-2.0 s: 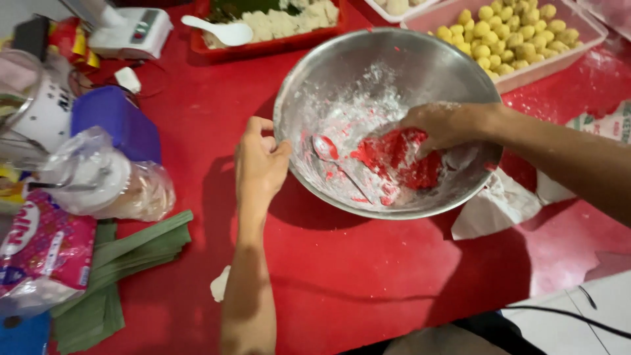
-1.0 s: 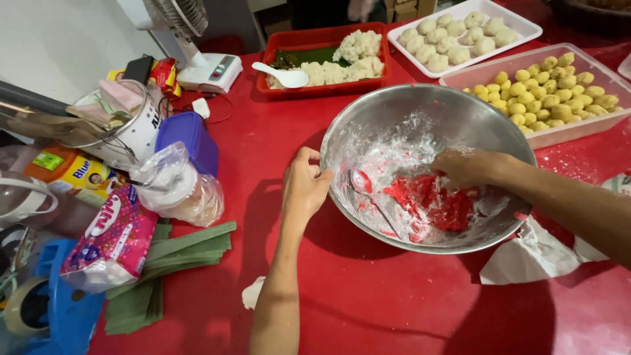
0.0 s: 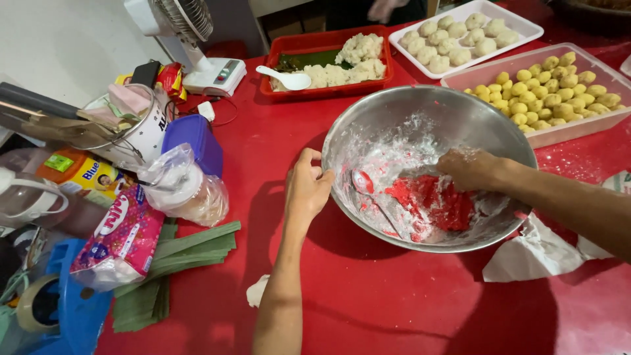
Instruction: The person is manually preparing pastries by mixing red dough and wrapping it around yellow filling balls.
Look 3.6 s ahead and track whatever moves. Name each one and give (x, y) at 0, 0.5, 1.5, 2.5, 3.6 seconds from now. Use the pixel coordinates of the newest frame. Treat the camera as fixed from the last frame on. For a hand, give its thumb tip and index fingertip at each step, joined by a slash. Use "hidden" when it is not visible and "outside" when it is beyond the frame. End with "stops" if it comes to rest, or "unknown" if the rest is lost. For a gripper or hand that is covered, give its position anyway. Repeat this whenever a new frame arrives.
piece of red dough: hidden hidden (456, 170) (446, 142) (394, 155)
left hand: (331, 174)/(324, 162) (332, 175)/(323, 161) (329, 175)/(320, 161) (378, 115)/(381, 104) (396, 131)/(384, 99)
right hand: (456, 184)/(443, 175) (458, 188)/(444, 171) (460, 171)/(455, 167) (459, 143)/(442, 139) (399, 149)/(400, 130)

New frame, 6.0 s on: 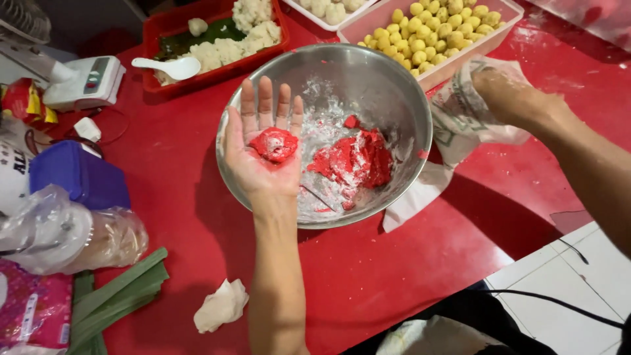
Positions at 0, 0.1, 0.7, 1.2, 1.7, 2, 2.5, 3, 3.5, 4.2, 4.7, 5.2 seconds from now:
piece of red dough: (274, 145) (274, 146) (285, 150) (285, 154) (279, 157) (275, 149) (282, 145) (281, 149) (277, 151) (297, 165) (295, 158) (285, 157)
left hand: (232, 110)/(248, 86) (234, 111)/(250, 88) (242, 119)/(267, 93) (247, 124)/(270, 95) (241, 128)/(267, 104) (231, 118)/(261, 95) (251, 118)/(276, 93) (240, 115)/(270, 90) (232, 122)/(260, 93) (258, 111)/(283, 85) (259, 114)/(282, 85) (248, 117)/(269, 84)

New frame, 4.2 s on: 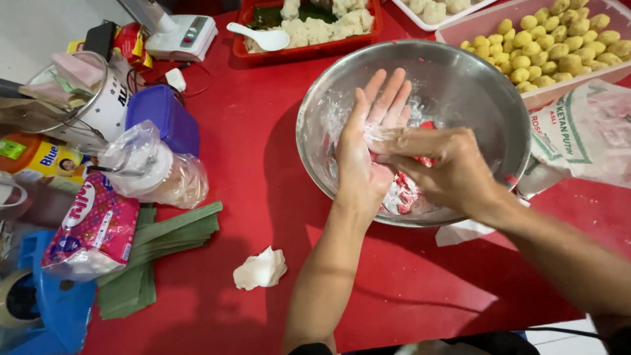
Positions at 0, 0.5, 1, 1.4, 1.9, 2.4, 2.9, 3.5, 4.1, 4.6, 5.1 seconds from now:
piece of red dough: (376, 151) (374, 144) (366, 140) (384, 142) (379, 138) (375, 143) (386, 134) (387, 122) (392, 126) (381, 139) (375, 139)
left hand: (355, 89)/(382, 71) (353, 93)/(379, 71) (341, 94)/(368, 67) (367, 88)/(403, 70) (351, 87)/(382, 65) (350, 88)/(391, 63) (360, 85)/(393, 60) (366, 90)/(376, 59) (372, 95)/(385, 59) (361, 92)/(357, 64) (334, 84)/(377, 53)
right hand: (380, 159)/(372, 142) (398, 157)/(377, 141) (391, 155)/(378, 130) (405, 137)/(392, 134) (393, 138)/(384, 129) (377, 151)/(370, 132) (404, 156)/(388, 120) (400, 143)/(397, 96) (401, 153)/(394, 111) (387, 146)/(370, 126) (378, 153)/(362, 126)

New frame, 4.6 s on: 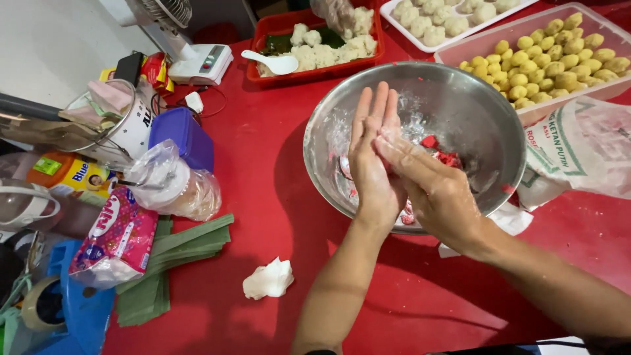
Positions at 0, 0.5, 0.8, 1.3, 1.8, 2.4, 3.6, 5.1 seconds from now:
left hand: (367, 116)/(364, 90) (342, 110)/(382, 79) (342, 116)/(378, 86) (367, 116)/(370, 91) (341, 116)/(374, 88) (344, 109)/(388, 83) (343, 104)/(404, 74) (351, 104)/(405, 73)
right hand: (392, 166)/(376, 148) (384, 173)/(368, 148) (392, 170)/(374, 143) (397, 178)/(384, 147) (408, 175)/(391, 142) (404, 197)/(382, 163) (432, 196)/(403, 169) (442, 117)/(436, 111)

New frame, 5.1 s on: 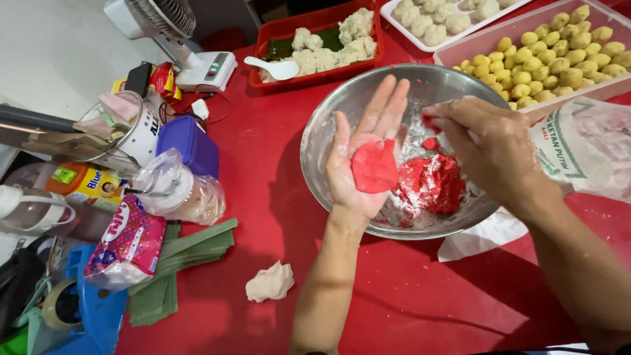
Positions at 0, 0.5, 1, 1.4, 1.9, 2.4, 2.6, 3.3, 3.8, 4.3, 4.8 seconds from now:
piece of red dough: (375, 166) (369, 164) (383, 174) (372, 171) (350, 166) (345, 162) (346, 158) (351, 159) (355, 160) (369, 168) (363, 171)
yellow filling ball: hidden hidden hidden hidden hidden hidden hidden hidden (599, 54) (478, 97) (373, 170)
left hand: (338, 114)/(390, 81) (348, 118)/(363, 73) (366, 118)/(404, 80) (342, 116)/(380, 81) (316, 117)/(355, 79) (307, 120)/(343, 82) (308, 120)/(339, 88) (323, 107)/(349, 81) (329, 110)/(355, 83) (333, 110)/(375, 81) (329, 112)/(372, 74)
right hand: (432, 122)/(427, 116) (397, 163)/(383, 142) (392, 167)/(389, 149) (386, 176)/(371, 147) (372, 208)/(352, 151) (367, 220)/(350, 155) (370, 212)/(345, 155) (607, 56)/(593, 55) (600, 59)/(593, 48) (498, 110)/(488, 79) (390, 184)/(367, 145)

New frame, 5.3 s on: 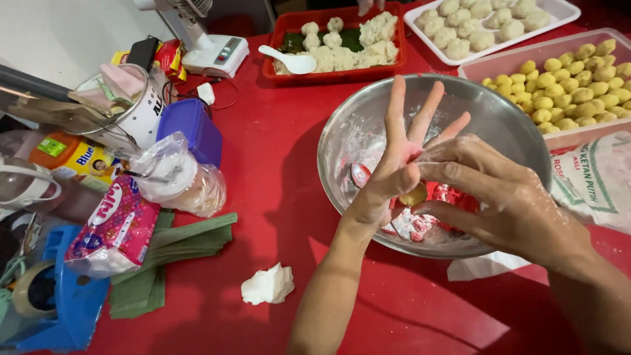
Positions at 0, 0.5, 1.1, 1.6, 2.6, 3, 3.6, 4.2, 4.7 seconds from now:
piece of red dough: (402, 195) (405, 202) (411, 193) (402, 198) (410, 203) (410, 206) (392, 190) (385, 192) (391, 192)
yellow filling ball: (412, 193) (414, 208) (412, 204) (410, 202) hidden hidden hidden (384, 184) (392, 183)
left hand: (412, 171)/(402, 77) (394, 175)/(411, 72) (437, 195)/(431, 76) (425, 173)/(418, 86) (411, 194)/(452, 87) (431, 187)/(445, 94) (421, 168)/(409, 99) (393, 158)/(368, 91) (395, 154)/(387, 92)
right hand: (420, 209)/(414, 171) (417, 221)/(418, 186) (416, 229)/(428, 171) (414, 216)/(422, 175) (411, 219)/(414, 186) (417, 223)/(420, 171) (417, 215)/(416, 173) (409, 205)/(412, 163) (415, 203)/(414, 156)

